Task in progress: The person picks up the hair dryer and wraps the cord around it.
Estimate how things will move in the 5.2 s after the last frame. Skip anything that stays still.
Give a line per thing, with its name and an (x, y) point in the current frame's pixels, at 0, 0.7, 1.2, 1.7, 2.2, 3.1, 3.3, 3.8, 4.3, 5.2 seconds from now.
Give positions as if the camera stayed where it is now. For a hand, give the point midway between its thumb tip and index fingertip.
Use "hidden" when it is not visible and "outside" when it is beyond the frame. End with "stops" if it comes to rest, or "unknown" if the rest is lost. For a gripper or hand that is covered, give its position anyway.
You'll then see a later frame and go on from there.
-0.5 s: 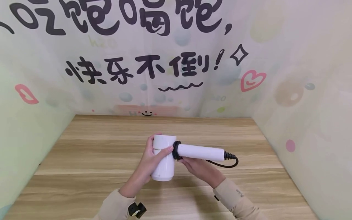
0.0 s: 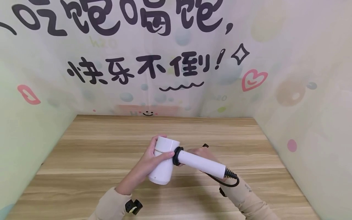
white hair dryer with black cord: (178, 156) (178, 167) (178, 167) (176, 161) (174, 154) (171, 148) (171, 146) (171, 147) (175, 156) (178, 162)
left hand: (169, 144) (172, 151) (172, 153) (169, 149) (165, 144) (159, 140) (158, 140) (158, 141) (164, 144) (170, 148)

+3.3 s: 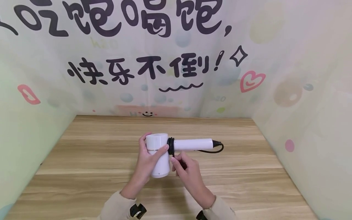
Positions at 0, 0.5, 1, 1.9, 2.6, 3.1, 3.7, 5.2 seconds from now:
white hair dryer with black cord: (171, 146) (171, 147) (175, 155) (178, 162) (178, 161) (177, 150) (171, 147) (167, 144)
left hand: (158, 139) (158, 140) (164, 144) (170, 147) (171, 147) (169, 143) (162, 139) (157, 136)
right hand: (171, 161) (173, 162) (179, 162) (185, 161) (182, 158) (177, 153) (171, 147) (178, 144)

